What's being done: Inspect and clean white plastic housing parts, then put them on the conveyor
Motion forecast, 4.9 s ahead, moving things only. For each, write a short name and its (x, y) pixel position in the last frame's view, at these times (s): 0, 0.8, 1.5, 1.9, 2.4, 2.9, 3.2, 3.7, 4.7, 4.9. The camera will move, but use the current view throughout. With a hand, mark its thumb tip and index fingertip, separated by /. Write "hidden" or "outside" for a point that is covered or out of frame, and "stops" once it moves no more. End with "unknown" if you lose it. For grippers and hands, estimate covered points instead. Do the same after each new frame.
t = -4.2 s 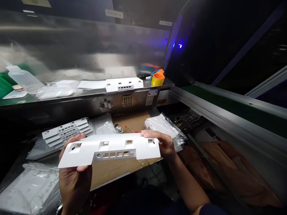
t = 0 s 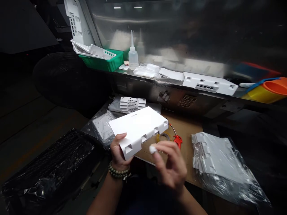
white plastic housing cover: (138, 130) (146, 140) (154, 140) (160, 135) (151, 130) (131, 131) (132, 127) (140, 127) (135, 129) (136, 128)
small white cotton wad: (152, 149) (187, 133) (190, 132) (199, 139) (190, 134) (166, 122) (163, 122) (131, 149) (169, 134) (168, 134)
left hand: (122, 131)/(126, 126) (107, 137)/(130, 129) (143, 144)/(144, 140) (114, 127)/(129, 123) (133, 124)/(143, 122) (117, 126)/(121, 123) (116, 123)/(124, 120) (128, 118)/(130, 114) (116, 125)/(124, 114) (112, 123)/(124, 113)
right hand: (158, 152)/(156, 145) (188, 134)/(182, 132) (192, 132)/(187, 134) (203, 139)/(194, 138) (189, 135)/(189, 131) (168, 116)/(167, 118) (163, 116)/(164, 118) (134, 153)/(128, 148) (173, 136)/(169, 133) (172, 137)/(168, 135)

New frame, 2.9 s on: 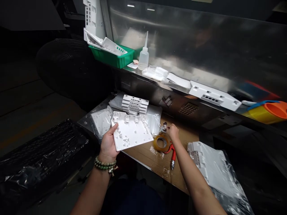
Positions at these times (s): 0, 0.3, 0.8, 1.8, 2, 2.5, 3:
white plastic housing cover: (131, 131) (133, 127) (143, 128) (138, 130) (138, 130) (138, 143) (140, 144)
small white cotton wad: (166, 127) (165, 127) (132, 151) (167, 140) (167, 140) (175, 120) (171, 124)
left hand: (119, 125)/(123, 121) (119, 121)/(125, 119) (132, 118)/(134, 114) (118, 123)/(129, 113) (115, 120)/(129, 113) (114, 129)/(129, 122) (125, 135)/(123, 122)
right hand: (168, 121)/(168, 123) (165, 121)/(165, 122) (135, 155)/(130, 150) (174, 143)/(171, 140) (173, 144)/(170, 141) (185, 124)/(183, 120) (177, 126)/(174, 123)

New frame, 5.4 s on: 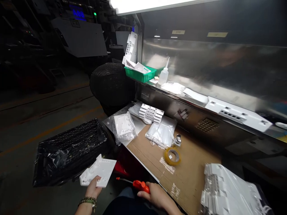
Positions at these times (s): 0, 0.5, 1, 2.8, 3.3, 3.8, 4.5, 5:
white plastic housing cover: (99, 171) (99, 166) hidden (154, 133) (157, 131) (161, 136) (176, 144) (184, 154)
red air blow gun: (140, 186) (147, 186) (192, 163) stops
clear plastic bag: (161, 133) (161, 133) (161, 133) (168, 124) (168, 123) (169, 123) (175, 140) (183, 157)
right hand: (137, 196)/(143, 194) (146, 195)/(148, 193) (193, 159)/(192, 160) unknown

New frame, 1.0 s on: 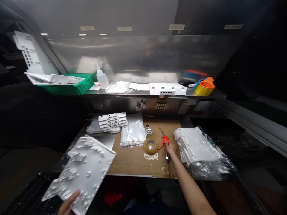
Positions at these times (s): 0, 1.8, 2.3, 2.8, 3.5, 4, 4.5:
white plastic housing cover: hidden (124, 141) (125, 138) (131, 140) (144, 140) (150, 148) (133, 157)
clear plastic bag: (133, 131) (133, 123) (134, 122) (134, 121) (143, 135) (153, 148) (139, 158)

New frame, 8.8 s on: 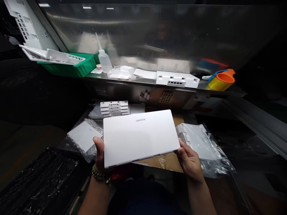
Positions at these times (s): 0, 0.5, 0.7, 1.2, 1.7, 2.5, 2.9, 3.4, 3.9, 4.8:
white plastic housing cover: (141, 137) (141, 141) (143, 141) (143, 143) (120, 138) (114, 135) (116, 131) (121, 131) (122, 132) (125, 133)
small white cotton wad: (149, 138) (149, 138) (149, 138) (149, 138) (149, 138) (151, 120) (146, 116) (121, 137) (127, 134) (150, 126)
left hand: (97, 135)/(128, 130) (127, 146)/(129, 143) (129, 145)/(131, 143) (128, 147)/(130, 145) (113, 145)/(113, 140) (107, 145)/(108, 140) (110, 144)/(111, 138) (119, 144)/(122, 138) (120, 146)/(123, 140) (108, 149)/(112, 132)
right hand: (177, 148)/(173, 137) (176, 143)/(174, 133) (175, 142)/(172, 136) (171, 145)/(168, 138) (153, 133)/(154, 133) (150, 121)/(151, 120) (145, 117)/(145, 116) (126, 136)/(122, 134) (130, 134)/(127, 135) (149, 126)/(147, 125)

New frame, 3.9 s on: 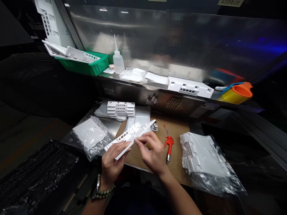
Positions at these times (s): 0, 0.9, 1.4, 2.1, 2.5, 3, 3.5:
white plastic housing cover: (131, 136) (135, 138) (132, 132) (131, 133) (125, 137) (123, 146) (130, 159)
small white cotton wad: (135, 139) (160, 134) (149, 148) (128, 163) (166, 134) (167, 134) (162, 124)
left hand: (127, 150)/(132, 145) (117, 154)/(121, 135) (118, 129)/(130, 126) (121, 130)/(126, 124) (105, 136)/(117, 124) (99, 143)/(109, 132) (106, 158)/(110, 142)
right hand: (140, 140)/(137, 140) (162, 135)/(159, 133) (150, 152)/(148, 147) (134, 164)/(128, 162) (170, 137)/(168, 134) (170, 135)/(168, 133) (166, 126)/(162, 123)

